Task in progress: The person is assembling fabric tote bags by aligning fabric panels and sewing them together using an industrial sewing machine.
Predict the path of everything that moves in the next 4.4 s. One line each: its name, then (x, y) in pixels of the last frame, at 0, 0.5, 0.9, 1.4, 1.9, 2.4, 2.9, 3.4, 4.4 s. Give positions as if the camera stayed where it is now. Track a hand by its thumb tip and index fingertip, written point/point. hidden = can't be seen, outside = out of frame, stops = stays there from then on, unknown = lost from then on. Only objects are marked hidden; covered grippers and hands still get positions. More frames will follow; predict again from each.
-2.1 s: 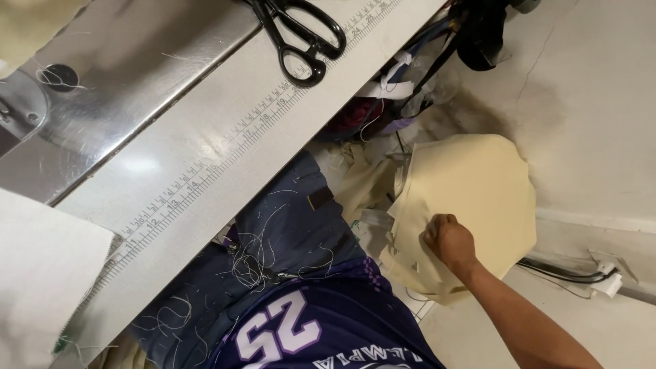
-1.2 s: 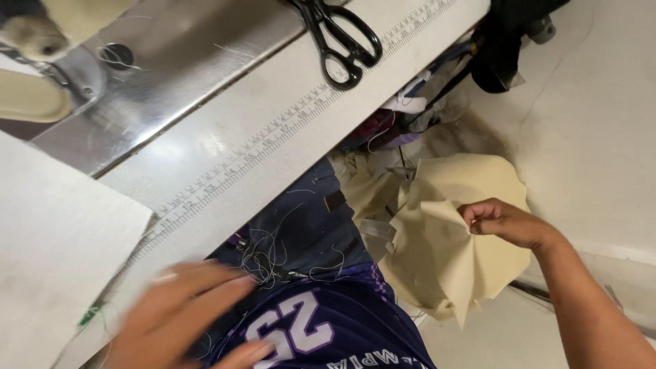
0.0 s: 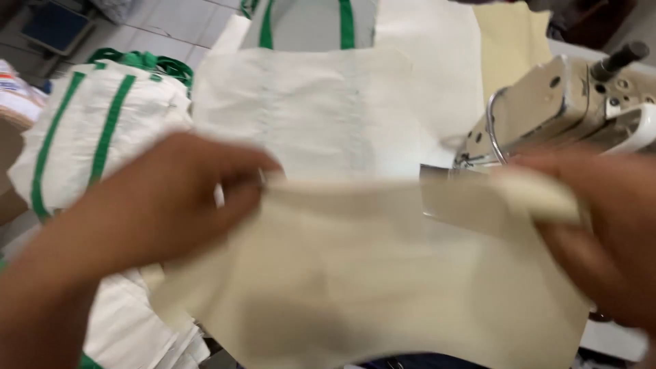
beige fabric panel: (374, 272) (288, 132) (306, 158) (309, 162) (306, 162) (314, 160) (322, 158) (313, 156) (317, 152)
left hand: (248, 182)/(273, 189) (105, 167)/(127, 156) (210, 237)/(217, 228) (184, 228)/(175, 197) (200, 118)/(202, 108) (205, 102)/(208, 94) (204, 103)/(199, 87) (206, 85)/(204, 84) (214, 66)/(198, 51)

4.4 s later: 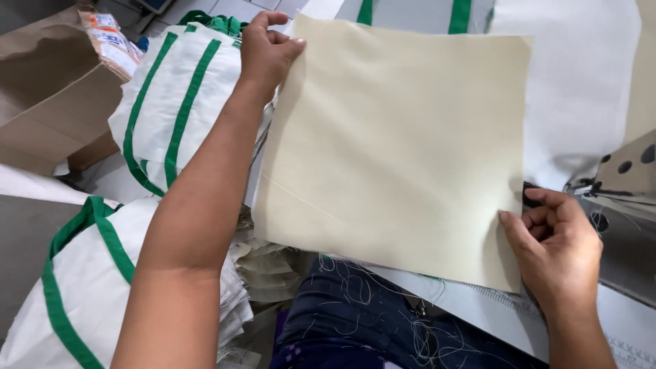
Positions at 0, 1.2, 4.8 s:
beige fabric panel: (398, 149) (398, 149) (403, 166)
left hand: (302, 40)/(288, 22) (289, 86)/(280, 59) unknown
right hand: (507, 214)/(527, 197) (511, 217)/(536, 197) (412, 283)/(409, 255)

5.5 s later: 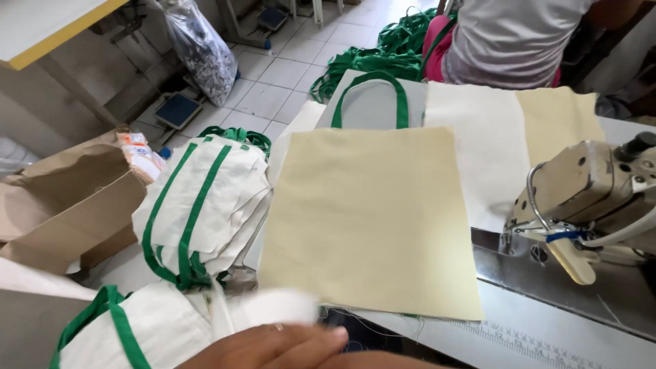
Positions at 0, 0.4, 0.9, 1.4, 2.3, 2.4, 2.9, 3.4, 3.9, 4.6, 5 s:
white hemmed pocket panel: (261, 310) outside (358, 367) (360, 290) (361, 248) (361, 250) (366, 244) (367, 248) (382, 249) (373, 247) (372, 250)
left hand: (282, 351)/(335, 328) outside outside (288, 258)/(284, 258) (315, 205)/(320, 202) (313, 205)/(317, 203) (310, 204)/(313, 195) (307, 202)/(309, 198) (311, 201)/(305, 198) (287, 190)/(286, 179) (284, 201)/(270, 211)
right hand: (298, 362)/(314, 359) outside (413, 366)/outside (486, 250)/(477, 242) (457, 240)/(480, 202) (455, 242)/(480, 204) (459, 240)/(482, 200) (464, 246)/(487, 205) (470, 241)/(494, 201) (463, 244)/(493, 203) (463, 244)/(491, 202)

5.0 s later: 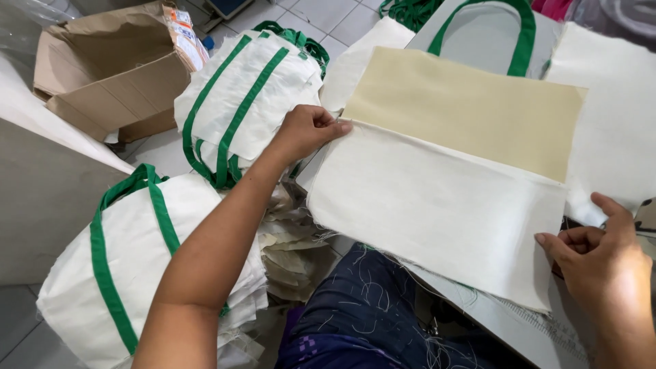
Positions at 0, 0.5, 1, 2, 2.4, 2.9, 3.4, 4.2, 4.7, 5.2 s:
beige fabric panel: (459, 118) (459, 118) (464, 121) (490, 184) (498, 185) (508, 166) (515, 159) (521, 154) stops
white hemmed pocket panel: (436, 210) (419, 207) (413, 209) (443, 297) (450, 300) (450, 281) (441, 271) (434, 251) (435, 217) (435, 217)
white bag panel with green handle: (524, 43) (524, 43) (529, 59) (539, 108) (537, 110) (542, 111) (479, 85) hidden hidden (496, 69)
left hand: (352, 129)/(332, 136) (348, 126)/(336, 132) (495, 219)/(508, 182) (571, 340)/(598, 260) (582, 334)/(604, 250) (584, 318)/(609, 237) (577, 308)/(607, 236) (563, 301)/(609, 233) outside/(652, 271) outside
right hand: (542, 233)/(599, 197) (552, 236)/(601, 202) (544, 239)/(559, 225) (580, 309)/(597, 278) (590, 302)/(607, 270) (627, 282)/(634, 283) (573, 294)/(608, 268) (630, 290)/(644, 295) (642, 296)/(655, 303) (650, 300)/outside

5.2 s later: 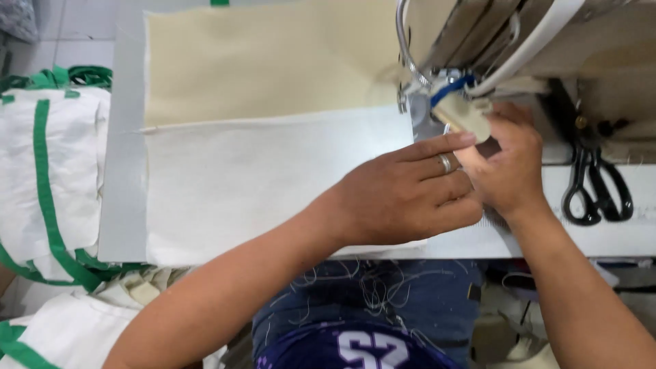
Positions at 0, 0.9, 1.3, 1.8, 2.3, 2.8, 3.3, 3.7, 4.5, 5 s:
black scissors: (586, 152) (574, 128) (560, 156) (529, 183) (576, 150) (566, 129) stops
left hand: (457, 177)/(453, 208) (377, 160)/(379, 174) (356, 132)/(349, 151) (373, 121)/(369, 133) (389, 100)/(392, 111) (388, 106)/(404, 101) (380, 111)/(387, 111) (382, 107)/(384, 113) (399, 93)/(385, 109) (402, 92)/(386, 109)
right hand: (459, 134)/(470, 140) (565, 123)/(579, 132) (521, 137)/(525, 143) (427, 146)/(437, 165) (488, 103)/(502, 88) (413, 126)/(430, 118) (431, 110)/(448, 123) (430, 108)/(446, 124) (430, 103)/(443, 119) (424, 109)/(445, 120)

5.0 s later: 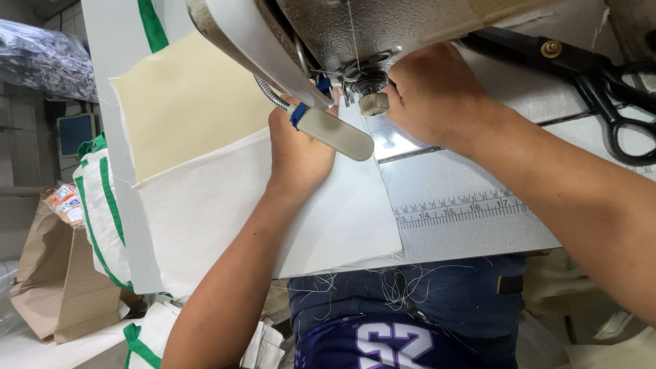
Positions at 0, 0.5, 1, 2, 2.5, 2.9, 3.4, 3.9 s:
left hand: (335, 92)/(323, 115) (335, 89)/(328, 108) (336, 89)/(324, 111) (334, 90)/(338, 100) (336, 91)/(330, 111) (334, 92)/(324, 103) stops
right hand: (393, 89)/(420, 97) (394, 87)/(420, 98) (392, 91)/(419, 96) (391, 110)/(412, 106) (400, 100)/(414, 104) (394, 92)/(413, 102) stops

